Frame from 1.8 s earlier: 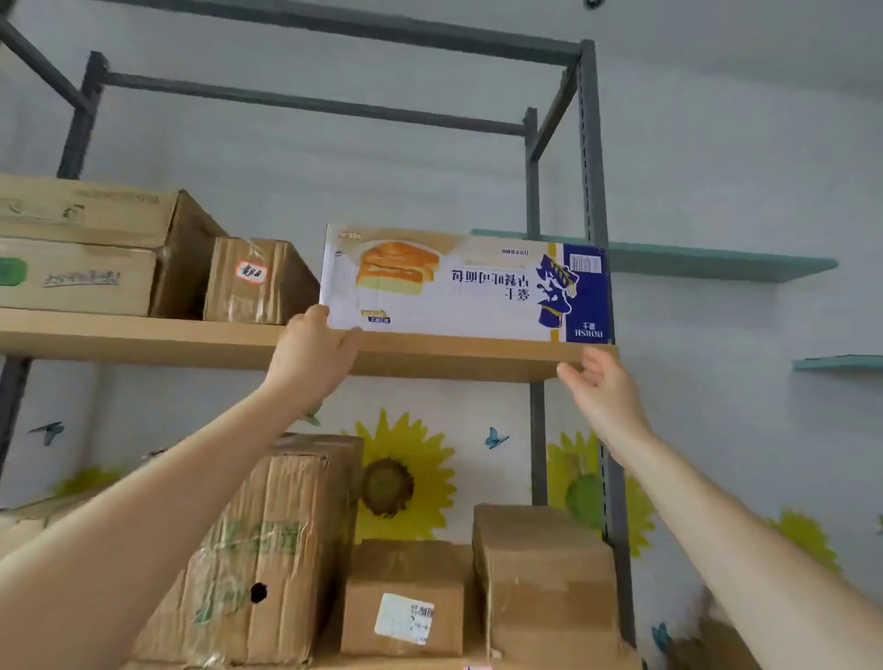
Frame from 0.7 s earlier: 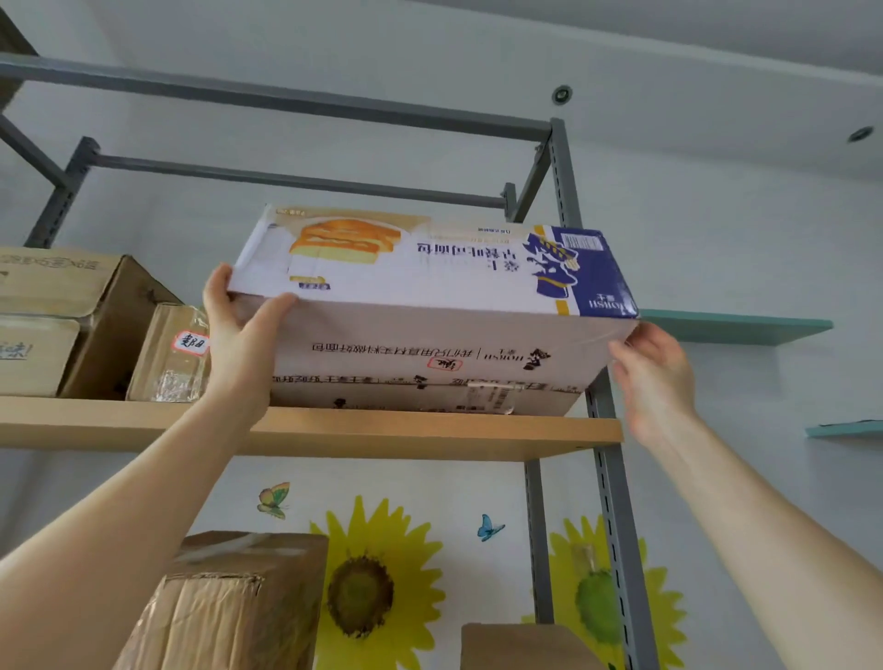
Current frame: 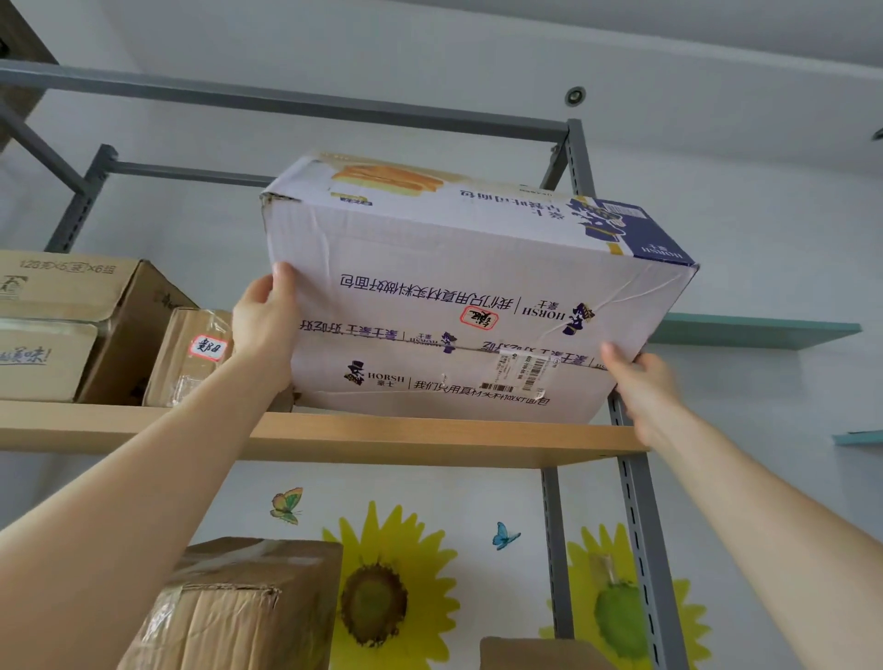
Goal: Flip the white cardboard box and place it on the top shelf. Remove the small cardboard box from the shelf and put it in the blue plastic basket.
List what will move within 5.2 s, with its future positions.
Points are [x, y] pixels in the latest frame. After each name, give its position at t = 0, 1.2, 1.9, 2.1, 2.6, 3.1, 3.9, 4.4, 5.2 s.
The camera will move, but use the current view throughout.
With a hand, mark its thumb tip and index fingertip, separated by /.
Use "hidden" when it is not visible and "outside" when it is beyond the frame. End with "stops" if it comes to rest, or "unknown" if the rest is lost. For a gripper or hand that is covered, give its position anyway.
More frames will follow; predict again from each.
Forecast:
white and blue toast carton: [469, 297] [447, 279] [453, 316] [450, 347] [458, 353] [462, 356] [423, 355] stops
small brown box with white lettering: [190, 356] [190, 356] [190, 356] [190, 356] [190, 356] [190, 356] [178, 358] [142, 342] outside
left hand: [278, 262]/[302, 281] [285, 313]/[283, 348] [305, 316]/[285, 323] [308, 309]/[291, 310] [323, 348]/[306, 329] [327, 381]/[291, 388] [159, 356]/[136, 368] [102, 319]/[100, 341] outside
right hand: [607, 338]/[607, 352] [598, 326]/[603, 357] [608, 331]/[609, 342] [612, 319]/[608, 331] [608, 361]/[612, 336] [613, 389]/[628, 370] [225, 355]/[235, 335] [186, 302]/[199, 326] [26, 556]/[36, 518]

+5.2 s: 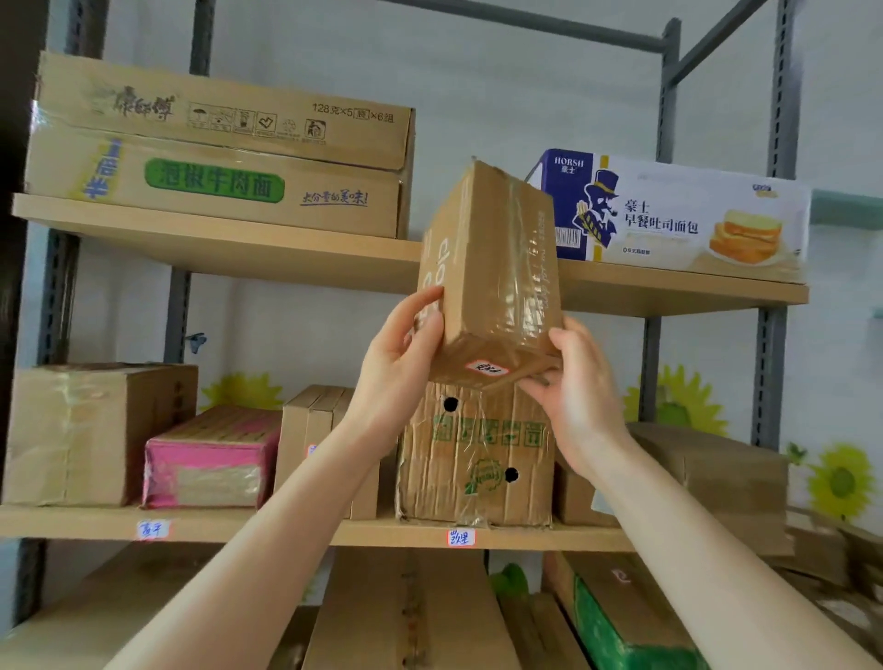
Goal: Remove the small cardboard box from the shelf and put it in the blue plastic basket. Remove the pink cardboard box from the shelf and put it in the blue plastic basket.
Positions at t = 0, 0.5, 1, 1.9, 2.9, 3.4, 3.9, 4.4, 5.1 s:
small brown box with white lettering: [490, 273] [461, 317] [466, 353] outside hidden hidden hidden hidden hidden
left hand: [436, 305]/[451, 284] [414, 338]/[407, 324] [427, 373]/[419, 345] outside unknown
right hand: [550, 328]/[524, 310] [502, 337]/[479, 350] [529, 382]/[520, 367] outside unknown

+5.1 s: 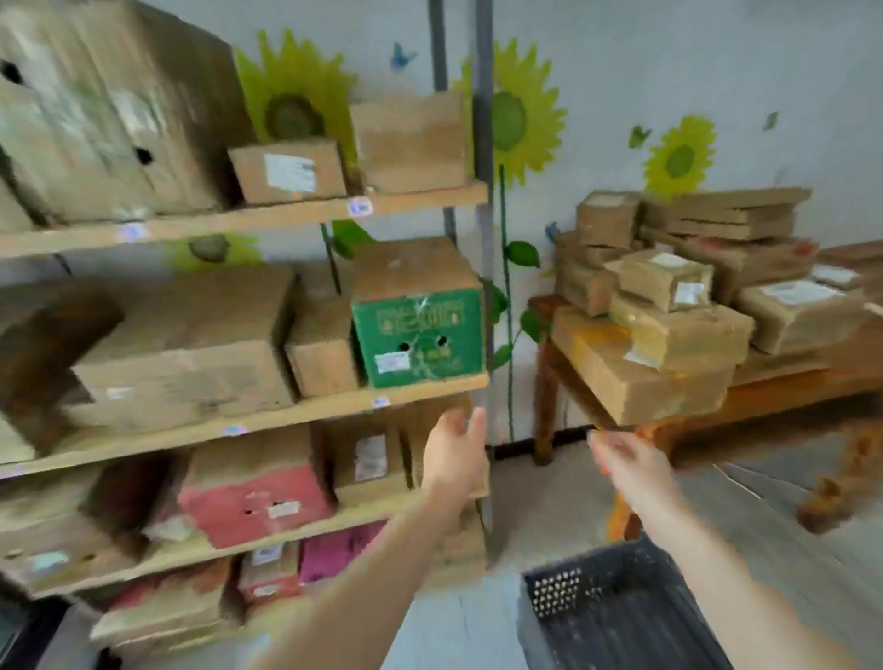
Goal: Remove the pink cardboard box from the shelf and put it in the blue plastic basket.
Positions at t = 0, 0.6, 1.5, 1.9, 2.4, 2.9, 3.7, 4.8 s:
left hand: [479, 407]/[472, 415] outside outside outside outside outside unknown
right hand: [588, 434]/[586, 443] [56, 220]/[79, 227] outside outside outside outside outside outside

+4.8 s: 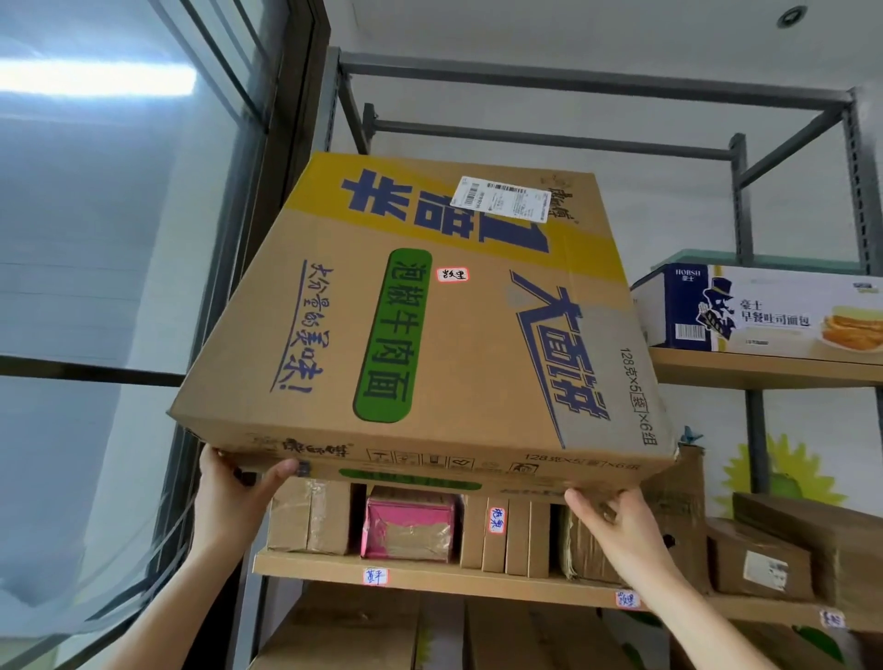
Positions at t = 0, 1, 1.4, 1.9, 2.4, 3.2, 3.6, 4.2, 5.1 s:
large brown noodle carton with green label: [441, 325] [425, 271] [397, 291] [372, 322] stops
taped plain brown box: [312, 518] [312, 518] [312, 518] [312, 518] [317, 491] [310, 483] [304, 491] stops
pink cardboard box: [410, 525] [410, 525] [410, 525] [410, 525] [410, 525] [410, 525] [410, 525] [405, 505] [397, 483]
left hand: [293, 465]/[242, 432] [291, 284]/[297, 296] [303, 299]/[295, 291] [293, 337]/[293, 330] [282, 435]/[282, 442] [283, 443]/[283, 436] [290, 463]/[277, 445] [378, 504]/[379, 505] [389, 521]/[358, 487]
right hand: [564, 495]/[583, 473] [590, 296]/[600, 294] [545, 316]/[569, 311] [505, 359]/[523, 345] [349, 438]/[339, 465] [345, 438]/[341, 459] [371, 446]/[367, 452] [432, 507]/[434, 507] [443, 512]/[419, 501]

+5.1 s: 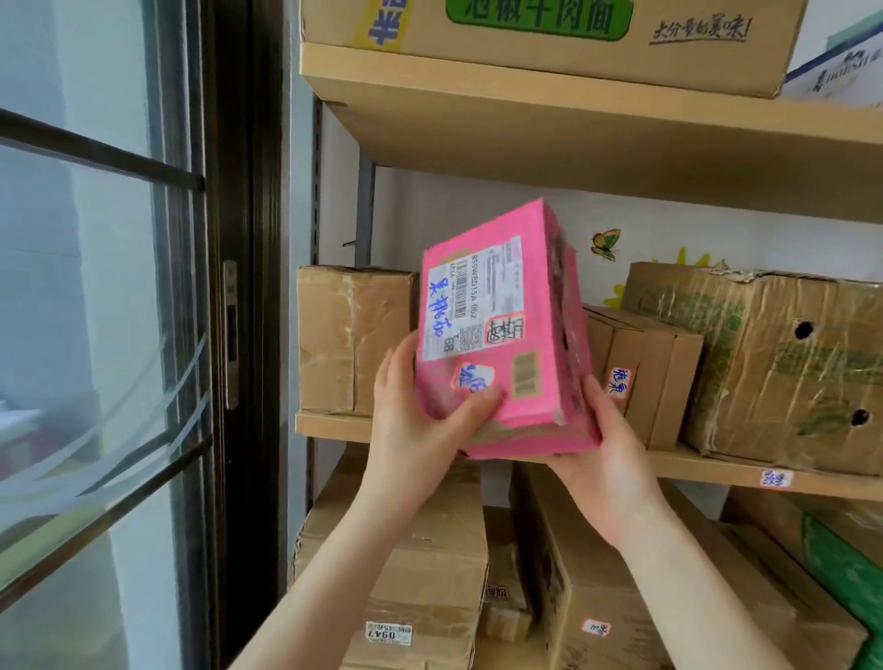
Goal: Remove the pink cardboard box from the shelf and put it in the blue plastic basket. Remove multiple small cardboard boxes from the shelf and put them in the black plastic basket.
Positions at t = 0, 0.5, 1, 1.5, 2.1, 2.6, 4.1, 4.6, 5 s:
pink cardboard box: [504, 332] [524, 423] outside hidden hidden hidden hidden hidden hidden
left hand: [504, 387]/[451, 336] [458, 426]/[453, 413] outside unknown
right hand: [579, 376]/[533, 359] [630, 477]/[614, 442] unknown

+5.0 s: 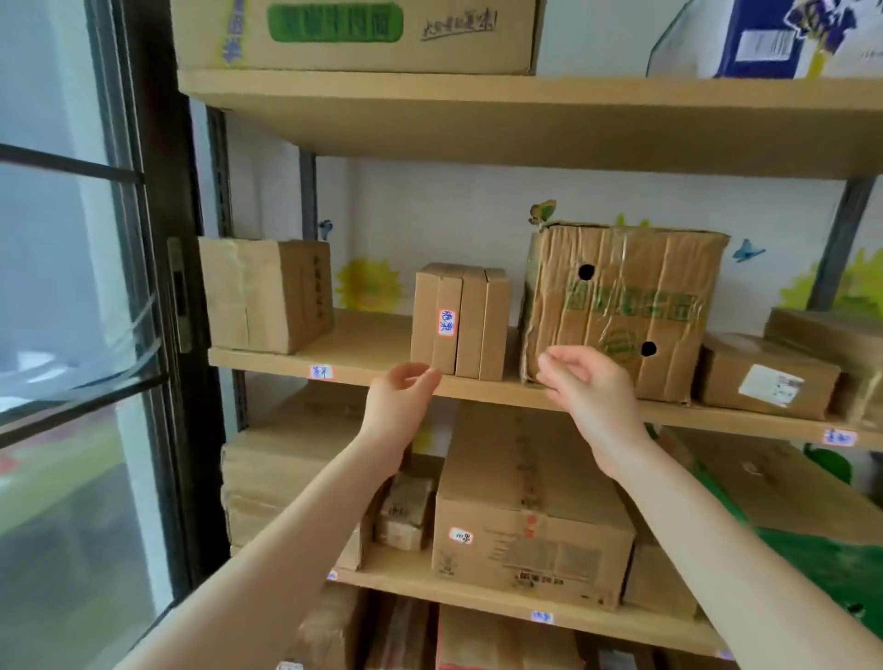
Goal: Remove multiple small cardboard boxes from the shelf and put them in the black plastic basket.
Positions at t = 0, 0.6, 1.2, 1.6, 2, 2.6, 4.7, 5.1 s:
flat brown box with shipping label: [425, 315] [420, 331] [364, 319] [338, 295] [313, 287] [473, 409] outside outside
left hand: [438, 366]/[435, 365] [419, 278]/[422, 276] [345, 277]/[357, 271] [304, 297]/[307, 302] [316, 347]/[321, 299] [402, 408]/[404, 390] unknown
right hand: [538, 354]/[538, 344] [418, 257]/[422, 266] [351, 259]/[352, 262] [370, 302]/[367, 281] [338, 290]/[353, 280] [527, 439]/[523, 407] outside outside

